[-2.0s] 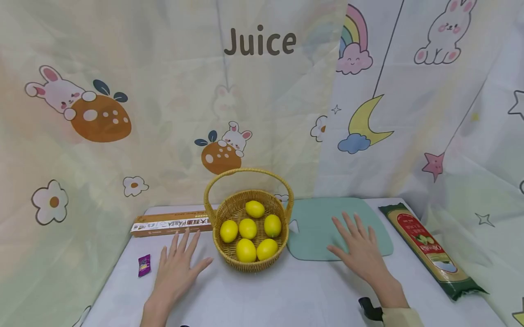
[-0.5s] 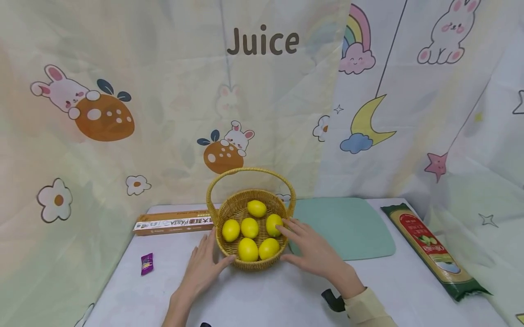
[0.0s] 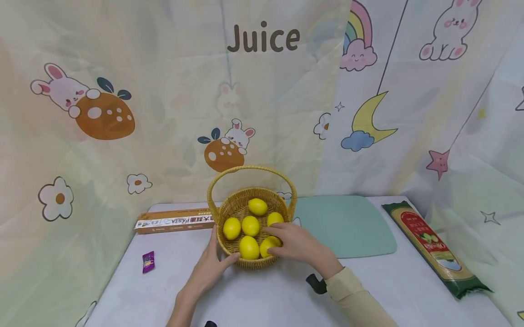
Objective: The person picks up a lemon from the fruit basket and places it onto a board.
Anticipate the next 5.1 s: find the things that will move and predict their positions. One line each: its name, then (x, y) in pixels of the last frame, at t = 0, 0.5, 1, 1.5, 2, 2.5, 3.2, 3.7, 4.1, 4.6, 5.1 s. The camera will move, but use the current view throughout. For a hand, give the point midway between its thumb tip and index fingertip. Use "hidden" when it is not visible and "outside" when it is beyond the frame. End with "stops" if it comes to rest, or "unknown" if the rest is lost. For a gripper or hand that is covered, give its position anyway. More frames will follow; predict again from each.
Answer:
yellow lemon: (269, 246) (267, 248) (266, 247) (266, 246) (270, 238) (283, 232) (306, 224) (302, 210) (302, 205) (304, 203) (305, 201)
right hand: (267, 242) (265, 248) (265, 251) (265, 247) (269, 240) (282, 234) (305, 226) (304, 210) (307, 204) (310, 202) (313, 202)

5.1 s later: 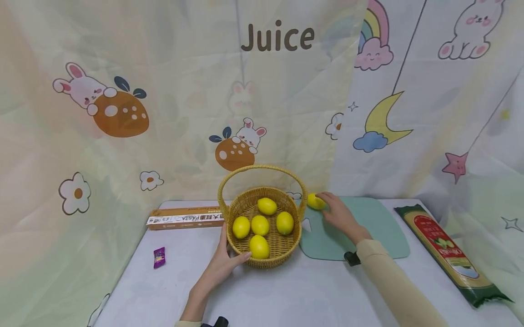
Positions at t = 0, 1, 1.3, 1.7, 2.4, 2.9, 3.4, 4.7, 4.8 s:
yellow lemon: (259, 247) (259, 247) (259, 247) (259, 247) (259, 247) (258, 247) (256, 246) (292, 235) (297, 234)
right hand: (323, 203) (311, 228) (303, 233) (284, 240) (261, 242) (257, 247) (255, 249) (291, 239) (296, 239)

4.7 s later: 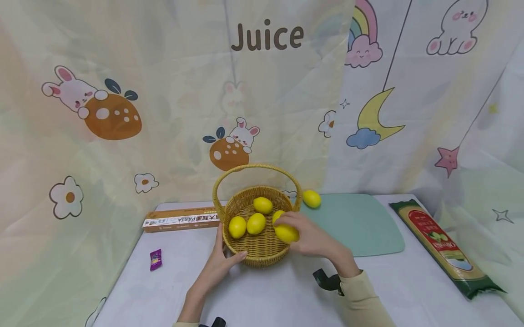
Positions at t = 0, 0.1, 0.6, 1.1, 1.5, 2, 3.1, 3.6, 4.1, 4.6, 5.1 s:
yellow lemon: (287, 233) (292, 232) (312, 230) (315, 225) (316, 218) (316, 215) stops
yellow lemon: (279, 218) (279, 218) (279, 218) (279, 218) (279, 218) (279, 218) (279, 218) (279, 218) (279, 222) (272, 222) (272, 228)
right hand: (286, 237) (291, 237) (312, 234) (319, 227) (320, 221) (320, 216) (305, 224) (289, 231) (276, 225) (272, 226) (271, 229)

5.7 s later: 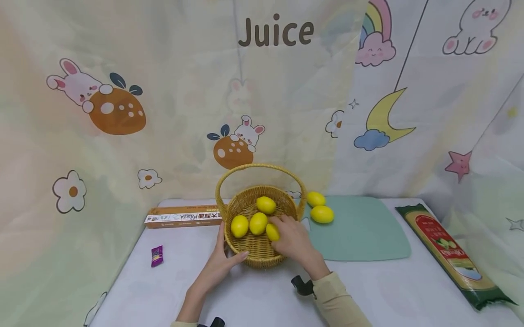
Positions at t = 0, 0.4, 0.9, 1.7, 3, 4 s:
yellow lemon: (273, 232) (281, 227) (291, 222) (317, 232) (322, 228) (325, 228)
right hand: (274, 233) (281, 228) (292, 224) (318, 234) (328, 228) (307, 227)

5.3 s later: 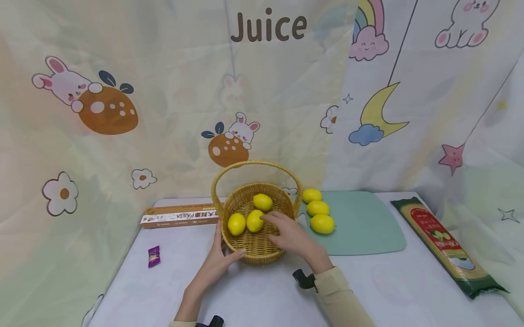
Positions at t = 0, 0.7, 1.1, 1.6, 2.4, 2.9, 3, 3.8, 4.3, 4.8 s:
yellow lemon: (255, 221) (254, 221) (254, 226) (253, 234) (267, 230) (291, 219) (293, 219) (320, 207) (331, 200) (333, 198)
right hand: (265, 228) (256, 225) (255, 227) (254, 233) (268, 230) (291, 222) (293, 221) (322, 207) (332, 200) (336, 198)

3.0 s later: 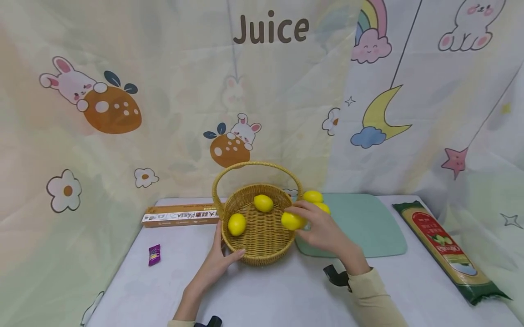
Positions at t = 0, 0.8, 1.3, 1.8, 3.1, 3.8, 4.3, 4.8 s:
yellow lemon: (293, 220) (320, 209) (331, 202) stops
right hand: (293, 223) (322, 209) (333, 202) (337, 200) (333, 202) (309, 217) (296, 225) (269, 231)

